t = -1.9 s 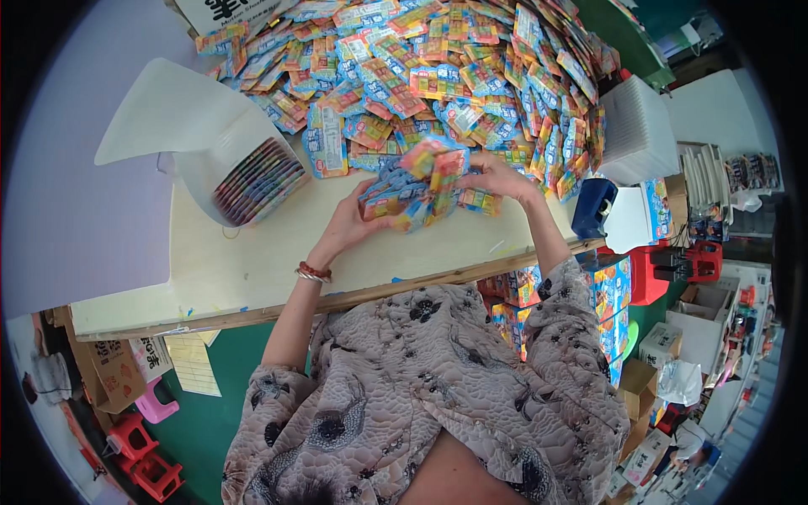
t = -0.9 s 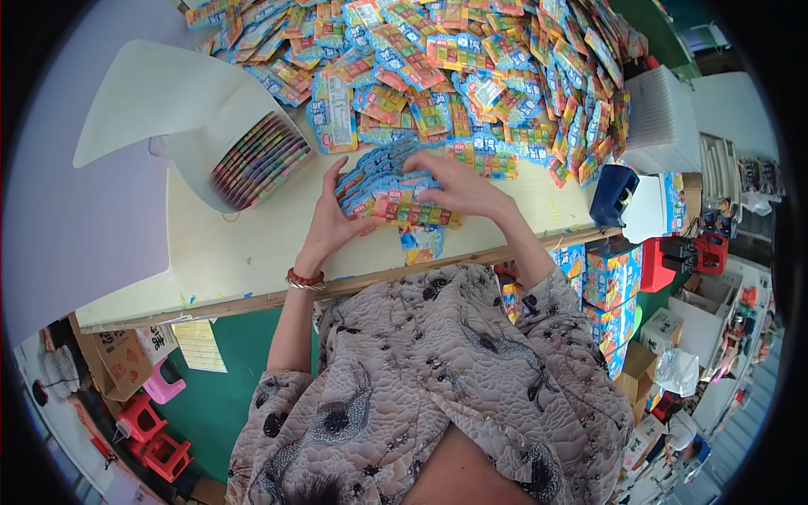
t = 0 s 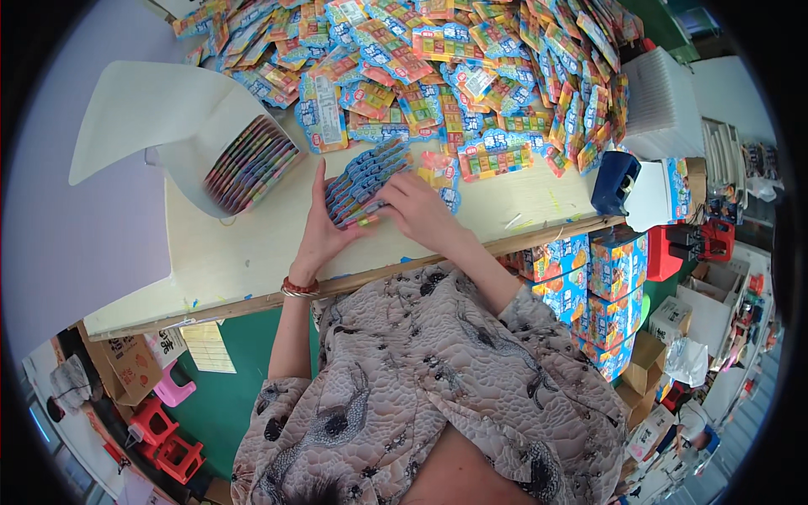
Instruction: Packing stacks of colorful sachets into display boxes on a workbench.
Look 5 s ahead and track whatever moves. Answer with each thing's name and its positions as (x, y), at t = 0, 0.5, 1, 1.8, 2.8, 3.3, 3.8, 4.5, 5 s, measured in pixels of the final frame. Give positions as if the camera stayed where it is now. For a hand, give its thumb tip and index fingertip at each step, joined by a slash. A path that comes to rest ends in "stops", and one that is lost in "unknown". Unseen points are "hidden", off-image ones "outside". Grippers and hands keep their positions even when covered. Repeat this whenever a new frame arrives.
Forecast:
stack of colorful sachets: (366, 184) (378, 191) (369, 190) (373, 215) (374, 218) (377, 217) (373, 218) (393, 227) (368, 213)
blue and orange sachet: (439, 178) (431, 217) (680, 200) (637, 183) stops
colorful candy sachet: (495, 158) (495, 158) (495, 158) (495, 158) (495, 158) (495, 158) (496, 162) (383, 201) hidden
colorful candy sachet: (393, 53) (393, 53) (393, 53) (393, 53) (393, 53) (393, 53) (393, 53) (393, 53) (379, 70)
left hand: (376, 234)/(324, 160) (371, 226)/(348, 180) (363, 225)/(335, 181) (366, 243)/(342, 194) (365, 242)/(348, 203) (366, 243)/(347, 202) (364, 243)/(348, 209) (382, 241)/(358, 184) (365, 241)/(337, 201)
right hand: (389, 210)/(384, 195) (444, 184)/(450, 156) (675, 225)/(677, 233) (430, 190)/(411, 166) (411, 239)/(431, 205) (412, 236)/(433, 202) (509, 175)/(512, 131) (416, 190)/(412, 181) (386, 109)/(402, 86)

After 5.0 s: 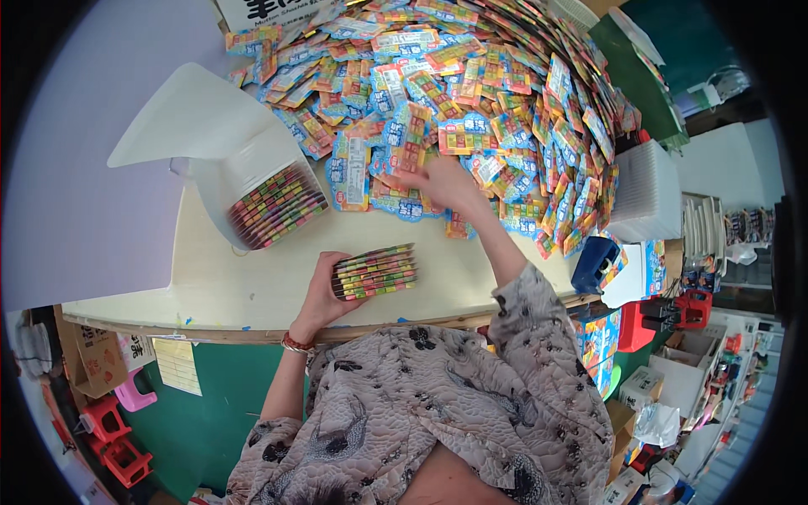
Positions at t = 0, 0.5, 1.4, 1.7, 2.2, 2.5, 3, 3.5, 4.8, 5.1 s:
stack of colorful sachets: (375, 271) (380, 271) (383, 284) (383, 289) (384, 285) (387, 286) (391, 290) (389, 291) (385, 275) (387, 276)
colorful candy sachet: (408, 141) (409, 172) (390, 237) (386, 244) hidden hidden hidden hidden hidden hidden
colorful candy sachet: hidden hidden hidden hidden (386, 236) (389, 259) hidden hidden hidden hidden
colorful candy sachet: hidden hidden (483, 180) (483, 180) (483, 180) (483, 180) (488, 197) (395, 265) hidden hidden
left hand: (367, 296)/(350, 255) (371, 296)/(356, 253) (372, 310)/(357, 258) (371, 313)/(361, 262) (371, 313)/(363, 254) (374, 315)/(353, 239) (373, 319)/(370, 259) (378, 321)/(348, 244) (373, 309)/(342, 234) (374, 311)/(344, 233)
right hand: (407, 179)/(424, 160) (425, 160)/(412, 134) (415, 245)/(411, 213) (403, 259)/(399, 229) (408, 252)/(415, 219) (406, 265)/(413, 246) (505, 176)/(483, 159) (442, 263)/(420, 252) (425, 272)/(419, 237) (424, 268)/(423, 235)

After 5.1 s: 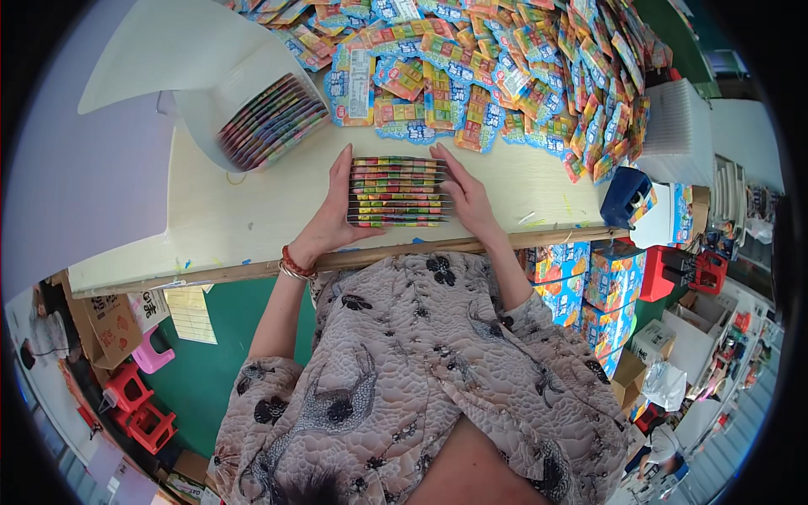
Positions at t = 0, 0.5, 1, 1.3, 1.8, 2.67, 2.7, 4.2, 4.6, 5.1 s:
stack of colorful sachets: (398, 192) (398, 188) (388, 209) (260, 170) (227, 75) (225, 83) (224, 85) (274, 187) stops
blue display box with lid: (255, 107) (255, 107) (255, 107) (255, 107) (255, 107) (255, 107) (255, 107) (307, 191) (314, 195) (310, 200)
left hand: (385, 232)/(347, 147) (383, 228)/(350, 143) (381, 246)/(357, 186) (284, 220)/(227, 165) (237, 109)/(201, 66) (239, 112)/(216, 66) (240, 111)/(214, 65) (265, 227)/(248, 202) (270, 245)/(247, 219) (268, 248)/(243, 228)

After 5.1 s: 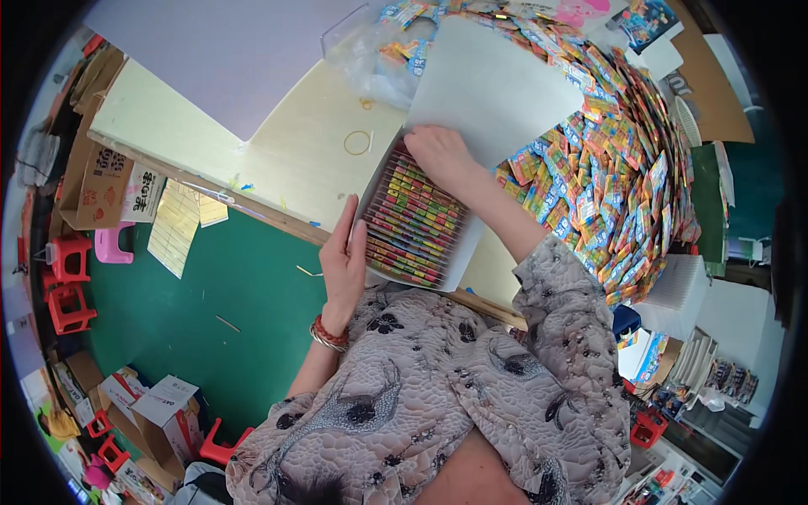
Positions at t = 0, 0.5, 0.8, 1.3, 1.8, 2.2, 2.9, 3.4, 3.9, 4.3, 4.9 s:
blue display box with lid: (418, 212) (427, 216) (424, 216) (426, 214) (431, 207) (438, 194) (438, 192) (440, 178) (435, 175) (440, 178) (449, 180)
left hand: (359, 227)/(346, 195) (366, 244)/(383, 216) (380, 241)/(382, 217) (368, 237)/(361, 210) (376, 219)/(375, 187) (445, 265)/(457, 235) (430, 269)/(447, 246) (452, 233)/(462, 203) (413, 115)/(411, 91) (396, 126)/(415, 109) (390, 223)/(400, 172)
right hand: (416, 153)/(416, 150) (424, 161)/(409, 150) (423, 160)/(408, 147) (400, 160)/(400, 151) (480, 237)/(478, 224) (472, 243)/(475, 235) (457, 220)/(497, 195) (486, 141)/(485, 142) (483, 137)/(482, 123) (495, 173)/(488, 162) (467, 242)/(480, 200)

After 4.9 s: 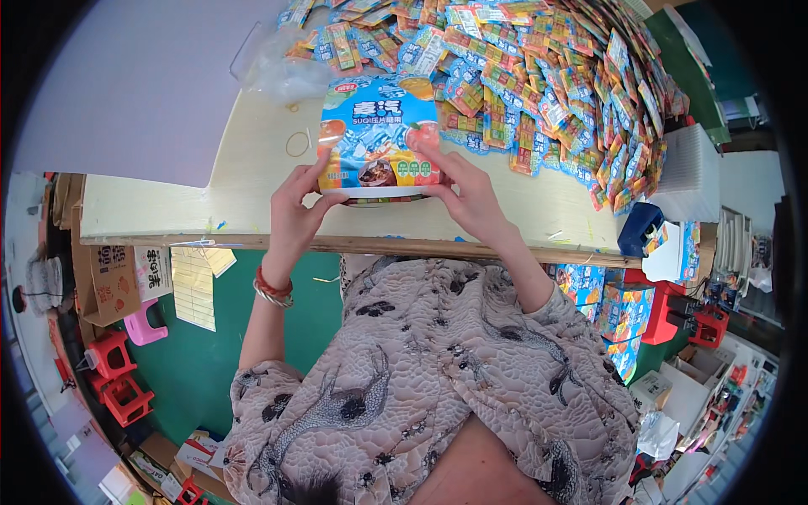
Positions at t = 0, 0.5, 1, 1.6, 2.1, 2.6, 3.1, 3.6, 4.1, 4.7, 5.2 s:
blue display box with lid: (377, 139) (379, 139) (380, 139) (378, 152) (385, 153) (384, 154) (387, 152) (389, 147) (387, 152) (391, 157) (468, 181)
left hand: (345, 203)/(333, 153) (341, 202)/(332, 186) (357, 216)/(367, 193) (375, 223)/(379, 211) (374, 225)/(390, 209) (376, 222)/(389, 207) (385, 220)/(397, 206) (391, 224)/(407, 205) (402, 221)/(408, 205) (376, 215)/(374, 185) (335, 217)/(325, 188)
right hand: (429, 191)/(418, 144) (435, 197)/(418, 181) (422, 213)/(416, 194) (483, 198)/(496, 185) (645, 247)/(639, 251) (631, 260)/(625, 258) (592, 226)/(587, 228) (417, 218)/(411, 225) (414, 228)/(404, 227) (455, 139)/(442, 144) (499, 231)/(506, 174)

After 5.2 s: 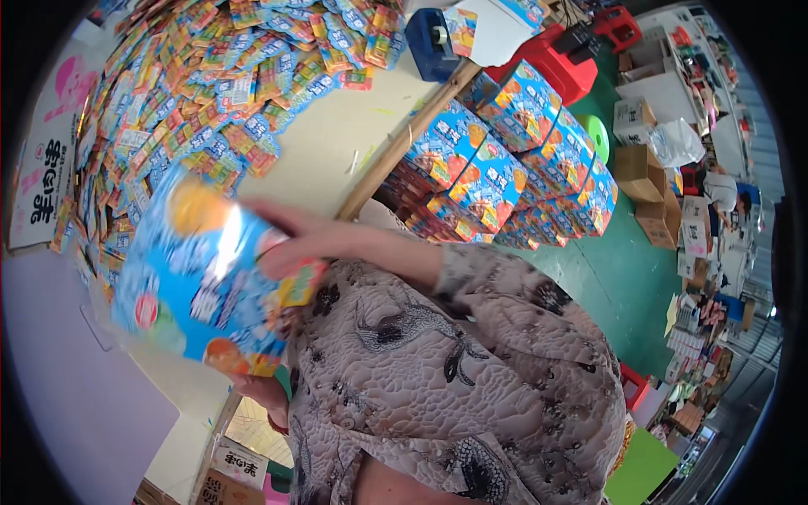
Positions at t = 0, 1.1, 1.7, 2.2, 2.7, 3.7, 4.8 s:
blue display box with lid: (212, 278) (482, 245) (482, 245) hidden hidden hidden hidden
flat unfolded display box: (508, 23) (508, 23) (508, 23) (508, 23) (492, 26) (492, 17) (168, 71)
left hand: (230, 358)/(210, 347) (348, 278)/(346, 248) (340, 278)/(338, 253) (323, 289)/(283, 250) (325, 298)/(289, 255) (324, 301)/(289, 257) (244, 181)/(178, 149)
right hand: (267, 270)/(240, 210) (486, 255)/(492, 251) (551, 153)/(551, 145) (503, 25)/(517, 1) (510, 25)/outside (512, 7)/outside (316, 51)/(313, 45)

